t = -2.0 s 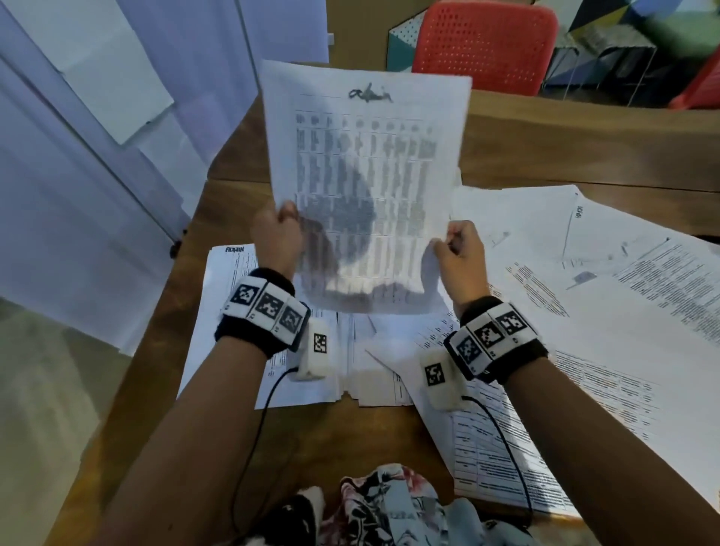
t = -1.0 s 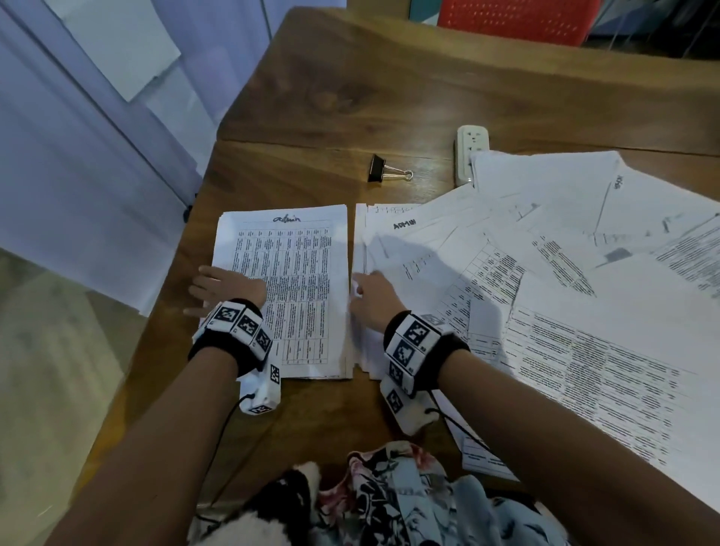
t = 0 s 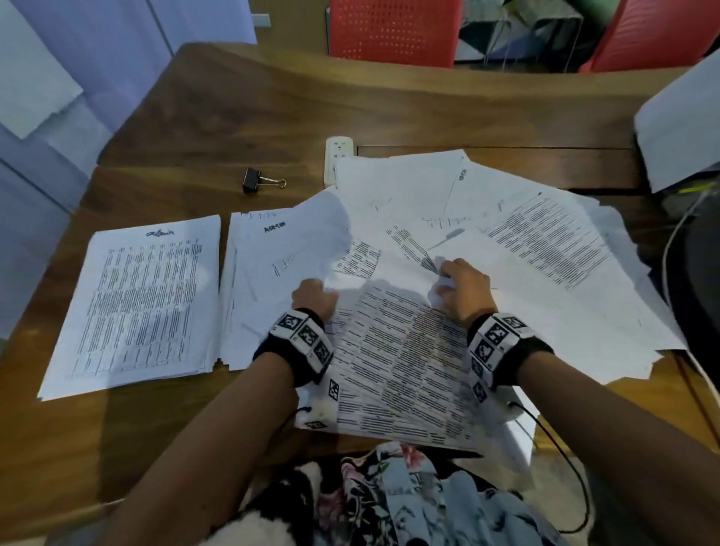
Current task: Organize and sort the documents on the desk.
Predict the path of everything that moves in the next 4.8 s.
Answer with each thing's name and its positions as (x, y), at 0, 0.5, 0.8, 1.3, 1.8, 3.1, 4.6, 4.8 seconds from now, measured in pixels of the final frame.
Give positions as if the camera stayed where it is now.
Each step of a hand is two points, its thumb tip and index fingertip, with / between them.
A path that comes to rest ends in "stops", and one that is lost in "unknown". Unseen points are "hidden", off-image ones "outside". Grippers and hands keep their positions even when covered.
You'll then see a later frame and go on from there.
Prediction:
sheaf of printed table sheets: (411, 360) (404, 355) (379, 321) (339, 317) (371, 297) (339, 187) (324, 264) (325, 283)
left hand: (333, 292)/(325, 305) (340, 256)/(345, 269) (311, 312)/(245, 286) (295, 248)/(286, 268) (338, 261)/(337, 270) (283, 175)/(272, 167) (230, 254)/(274, 276) (284, 289)/(282, 288)
right hand: (443, 287)/(439, 275) (408, 277)/(398, 271) (399, 239)/(377, 236) (362, 319)/(354, 333) (399, 278)/(424, 244) (406, 201)/(404, 164) (379, 254)/(378, 258) (378, 276)/(388, 266)

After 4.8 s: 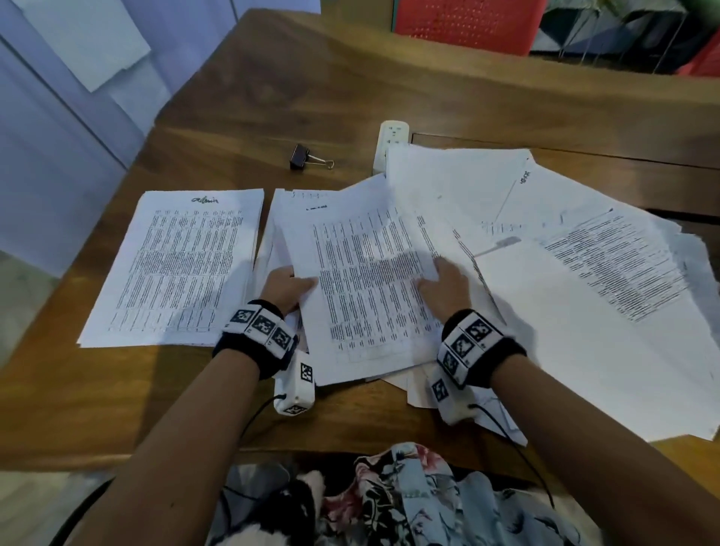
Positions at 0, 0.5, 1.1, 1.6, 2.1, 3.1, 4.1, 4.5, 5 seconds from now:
sheaf of printed table sheets: (362, 276) (354, 287) (399, 274) (381, 201) (423, 103) (405, 156) (186, 222) (183, 259) (170, 256)
sheaf of printed table sheets: hidden hidden hidden hidden hidden hidden (406, 260) (406, 260) (384, 261)
left hand: (318, 275)/(315, 273) (319, 278)/(309, 278) (355, 279)/(330, 280) (345, 217)/(340, 252) (338, 128)/(327, 118) (325, 148)/(328, 131) (143, 206)/(139, 203) (125, 258)/(107, 259) (222, 223)/(216, 217)
right hand: (416, 276)/(429, 266) (405, 267)/(389, 255) (455, 249)/(472, 240) (438, 198)/(452, 194) (499, 129)/(554, 86) (505, 156)/(529, 92) (253, 249)/(259, 255) (240, 281)/(250, 272) (360, 226)/(376, 212)

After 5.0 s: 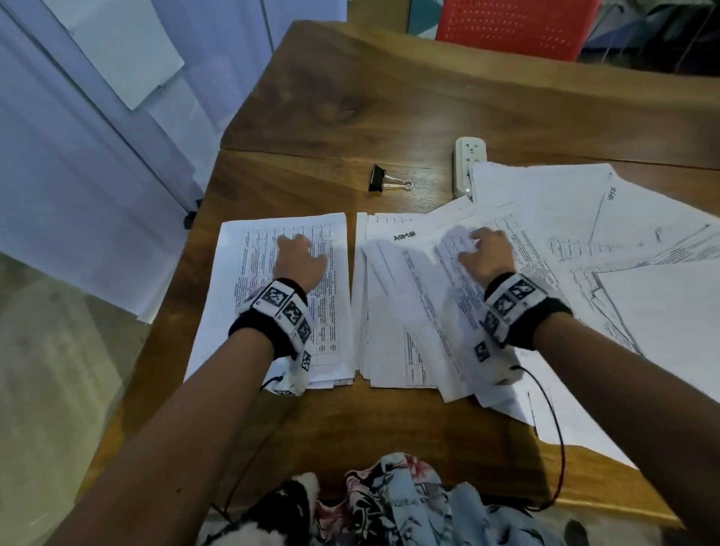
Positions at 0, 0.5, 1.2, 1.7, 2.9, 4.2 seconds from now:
sheaf of printed table sheets: (484, 287) (449, 318) (446, 300) (448, 301) (513, 181) (474, 190)
left hand: (322, 254)/(310, 247) (406, 269)/(363, 261) (420, 270)/(391, 269) (412, 267)/(348, 267) (472, 134)/(437, 124) (401, 219)/(403, 197)
right hand: (462, 253)/(473, 236) (497, 268)/(485, 268) (468, 274)/(459, 279) (493, 269)/(496, 265) (596, 168)/(698, 103) (542, 231)/(551, 210)

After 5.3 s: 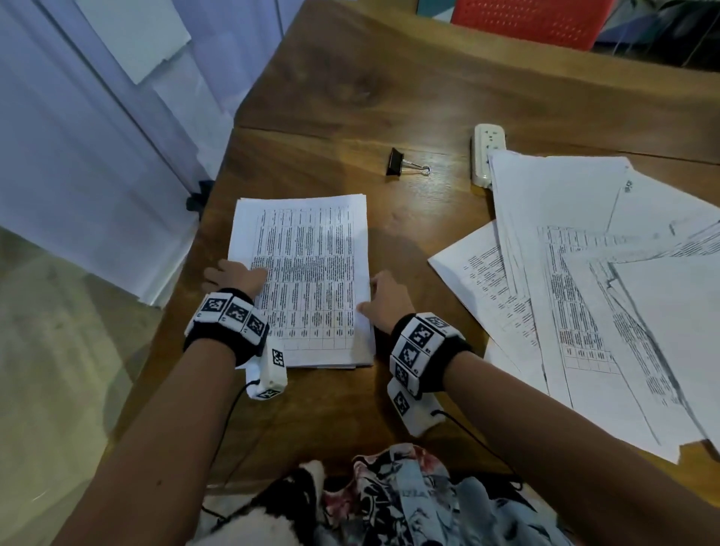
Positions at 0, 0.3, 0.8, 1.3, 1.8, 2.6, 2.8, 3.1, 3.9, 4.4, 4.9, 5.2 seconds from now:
sheaf of printed table sheets: (306, 276) (351, 274) (380, 279) stops
sheaf of printed sheets with blank backs: (678, 332) (678, 332) (678, 332) (711, 336) (600, 272) (576, 248) (635, 196) outside (574, 266) (518, 252) (539, 287) (555, 299)
left hand: (263, 273)/(219, 267) (309, 269)/(273, 264) (401, 250)/(350, 222) (574, 274)/(583, 286) (608, 216)/(630, 240) (548, 220)/(560, 212) (681, 147)/(710, 134) outside (563, 270)/(529, 267) (515, 234)/(494, 227) (546, 264)/(523, 261) (583, 257)/(561, 271)
right hand: (362, 303)/(372, 286) (404, 295)/(416, 284) (507, 274)/(513, 256) (640, 324)/(668, 306) (704, 281)/outside (673, 303)/(703, 285) (714, 240)/(711, 247) outside (681, 275)/(704, 233) (639, 320)/(674, 291) (643, 265)/(625, 261) (629, 257)/(584, 266)

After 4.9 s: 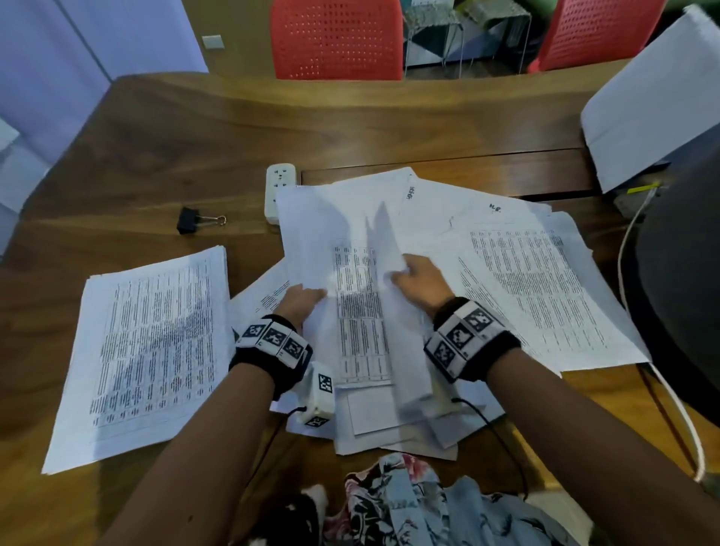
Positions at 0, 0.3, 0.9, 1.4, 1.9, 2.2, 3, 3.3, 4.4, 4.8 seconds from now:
sheaf of printed sheets with blank backs: (360, 304) (373, 313) (381, 147) (375, 182) (334, 206) (245, 163) (149, 345) (158, 345) (151, 352) (151, 352)
sheaf of printed table sheets: hidden hidden (448, 342) (448, 342) (448, 342) (448, 342) (448, 342) (448, 342) (398, 314) (404, 325)
left hand: (325, 288)/(318, 288) (343, 275)/(345, 290) (328, 159)/(320, 155) (311, 198)/(308, 184) (289, 168)/(179, 162) (224, 224)/(226, 249) (87, 357)/(78, 361) (118, 362)/(73, 359) (368, 308)/(341, 299) (371, 269)/(368, 289)
right hand: (392, 270)/(387, 268) (371, 267)/(355, 282) (472, 179)/(480, 153) (436, 160)/(475, 66) (393, 151)/(385, 166) (351, 190)/(342, 177) (214, 362)/(219, 354) (214, 372)/(237, 345) (440, 295)/(445, 299) (402, 271)/(373, 301)

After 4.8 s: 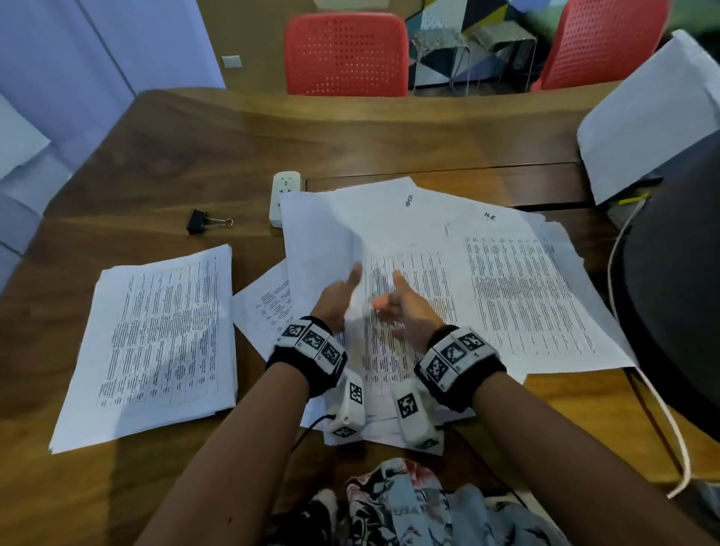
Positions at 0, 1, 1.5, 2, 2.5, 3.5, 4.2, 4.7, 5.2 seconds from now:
sheaf of printed table sheets: (394, 321) (359, 309) (376, 297) (388, 304) (426, 302) (399, 295) hidden hidden hidden
printed paper sheaf headed 'H.R.': hidden hidden hidden (514, 270) (525, 260) (502, 113) (420, 251) (390, 202) (387, 177)
left hand: (365, 268)/(363, 289) (334, 266)/(325, 287) (331, 300)/(332, 293) (392, 247)/(379, 272) (373, 254)/(363, 270) (351, 293)/(342, 298) (359, 261)/(359, 247) (342, 165)/(324, 161) (317, 168)/(317, 163)
right hand: (394, 271)/(367, 299) (374, 293)/(372, 303) (475, 297)/(500, 281) (398, 293)/(387, 297) (514, 295)/(575, 314) (577, 122)/(563, 117) (470, 254)/(478, 250) (468, 176)/(541, 100) (485, 146)/(489, 110)

